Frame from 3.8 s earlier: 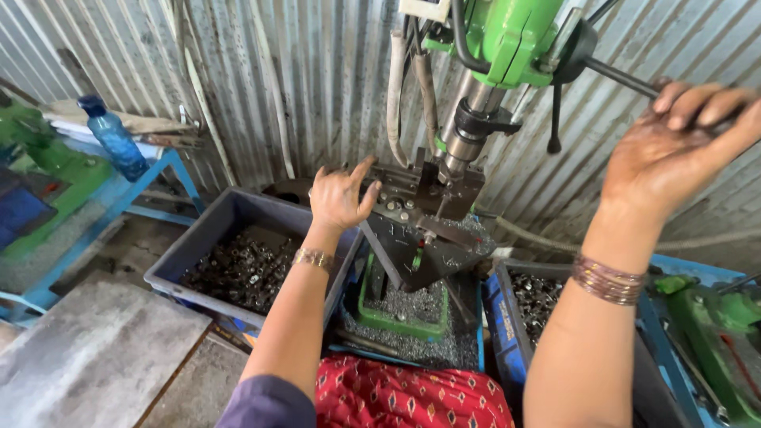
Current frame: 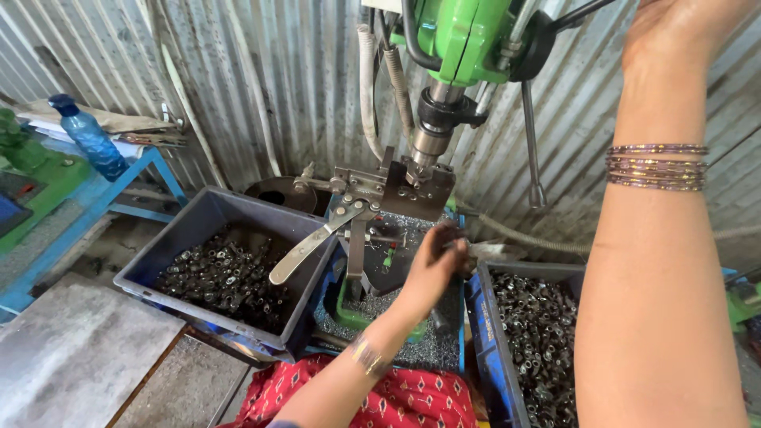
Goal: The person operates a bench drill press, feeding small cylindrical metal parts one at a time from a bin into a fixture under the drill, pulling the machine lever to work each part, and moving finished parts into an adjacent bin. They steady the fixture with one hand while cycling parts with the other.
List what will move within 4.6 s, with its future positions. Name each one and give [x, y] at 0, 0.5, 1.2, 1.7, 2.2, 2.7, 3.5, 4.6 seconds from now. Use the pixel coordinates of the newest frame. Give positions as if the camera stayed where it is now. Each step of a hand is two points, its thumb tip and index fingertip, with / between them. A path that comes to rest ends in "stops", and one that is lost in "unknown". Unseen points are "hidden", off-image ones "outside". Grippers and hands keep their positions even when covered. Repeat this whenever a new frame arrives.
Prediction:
black three-spoke drill feed lever: hidden hidden [563, 45] [539, 79] [536, 76] [533, 72] [552, 57] hidden
flat steel toggle clamp handle: [303, 250] [319, 198] [323, 195] [323, 196] [323, 196] [324, 195] [323, 195] [310, 247]
left hand: [462, 243]/[459, 222] [343, 186]/[330, 148] [342, 187]/[340, 155] [340, 189]/[344, 156] [339, 187]/[342, 155] [339, 186]/[342, 155] [338, 186]/[342, 155] [389, 183]/[418, 174]

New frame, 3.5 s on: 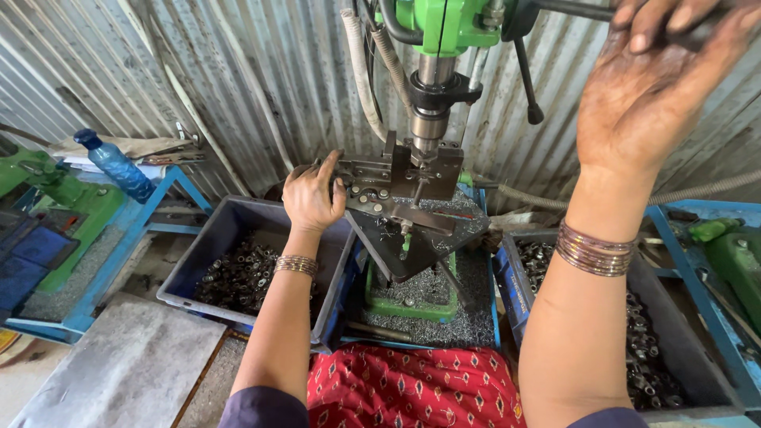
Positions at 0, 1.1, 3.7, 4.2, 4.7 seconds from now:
black three-spoke drill feed lever: [541, 10] hidden outside outside [536, 2]
flat steel toggle clamp handle: [327, 190] [321, 244] [321, 244] [331, 188] [331, 190]
left hand: [339, 181]/[338, 148] [391, 170]/[421, 157] [463, 211]/[462, 200] [354, 182]/[339, 142] [353, 181]/[344, 149]

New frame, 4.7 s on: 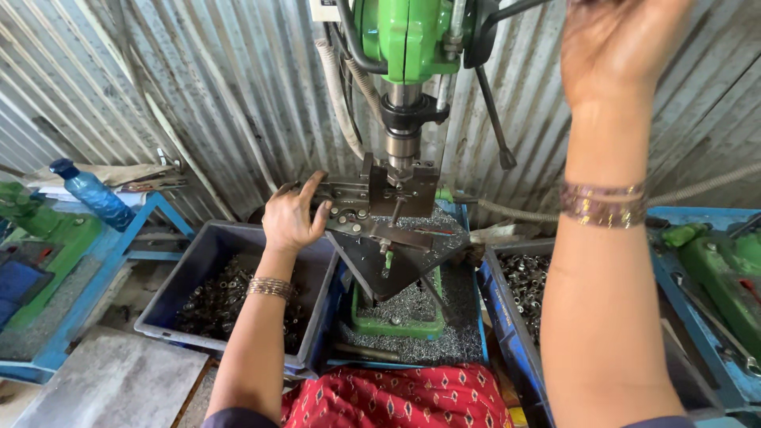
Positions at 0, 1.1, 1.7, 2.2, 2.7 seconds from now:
black three-spoke drill feed lever: [495, 21] [483, 29] stops
right hand: outside [687, 12]/[637, 23] [668, 27]/[634, 27] [652, 38]/[632, 29] [642, 44]/[636, 25]

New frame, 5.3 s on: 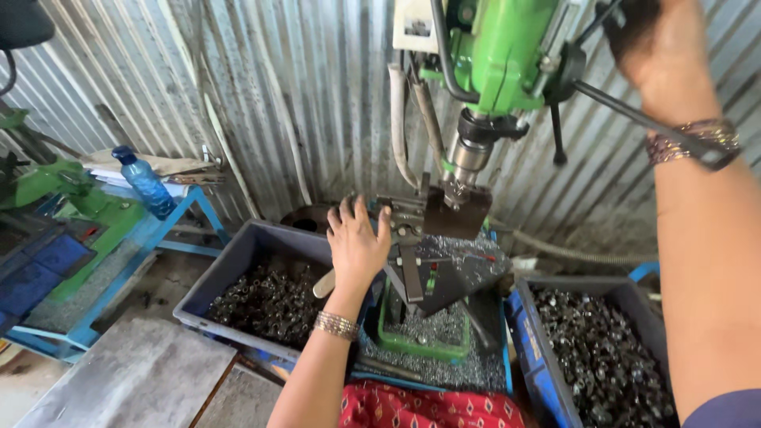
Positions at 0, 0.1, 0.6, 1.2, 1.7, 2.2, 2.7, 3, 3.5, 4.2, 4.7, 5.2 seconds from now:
black three-spoke drill feed lever: [575, 81] [570, 75] [573, 175] stops
left hand: [387, 212]/[359, 197] [385, 211]/[359, 197] [383, 211]/[359, 198] [385, 218]/[360, 209] [388, 219]/[365, 214] [385, 221]/[364, 215] [386, 221]/[364, 214] [388, 223]/[368, 215] [393, 226]/[372, 221] stops
right hand: outside outside [594, 56]/[607, 35] [422, 307]/[421, 280] [410, 276]/[419, 247] [452, 290]/[467, 261] [530, 323]/[545, 309] [594, 388]/[612, 389] [606, 357]/[628, 342] [601, 368]/[623, 360] [601, 347]/[629, 343] [585, 363]/[605, 349]

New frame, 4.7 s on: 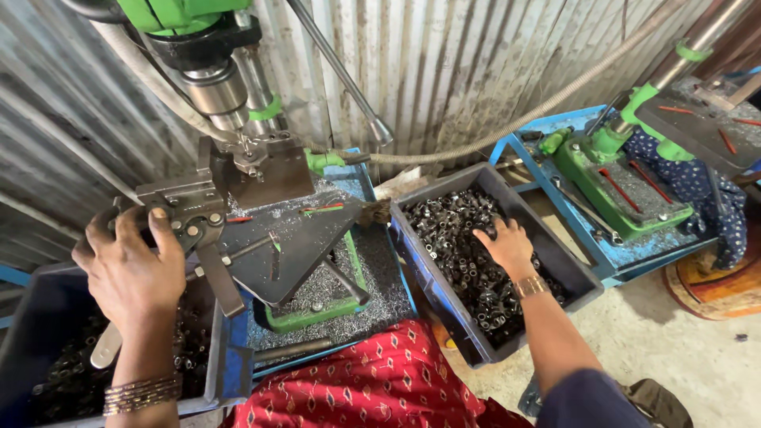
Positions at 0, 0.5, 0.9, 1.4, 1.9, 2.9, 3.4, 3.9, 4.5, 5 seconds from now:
handful of small cylindrical metal parts: hidden hidden hidden hidden hidden hidden hidden [497, 286] [499, 282] [520, 272]
right hand: [471, 234]/[494, 218] [463, 254]/[477, 232] [478, 271]/[491, 260] [475, 273]/[492, 246] [475, 288]/[493, 251] [464, 277]/[489, 248] [465, 293]/[487, 259] [477, 298]/[484, 269] [481, 295]/[486, 269] [508, 252]/[509, 245]

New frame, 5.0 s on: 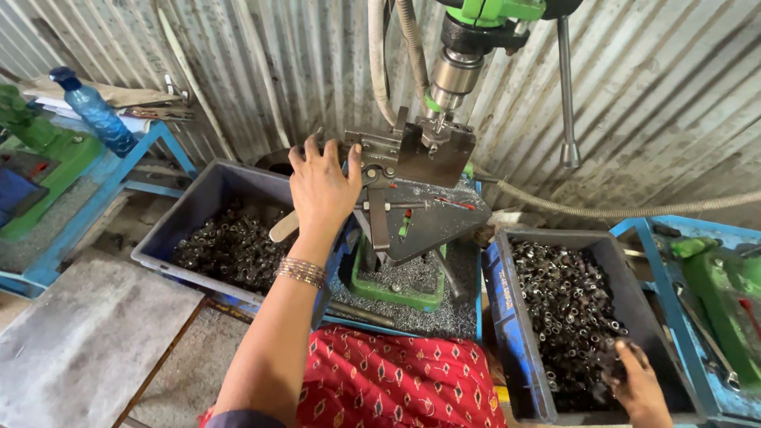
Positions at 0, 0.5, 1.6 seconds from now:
handful of small cylindrical metal parts: [615, 364] [461, 226] [434, 202]
right hand: [610, 338]/[612, 331] [443, 248]/[454, 220] [560, 267]/[565, 266]

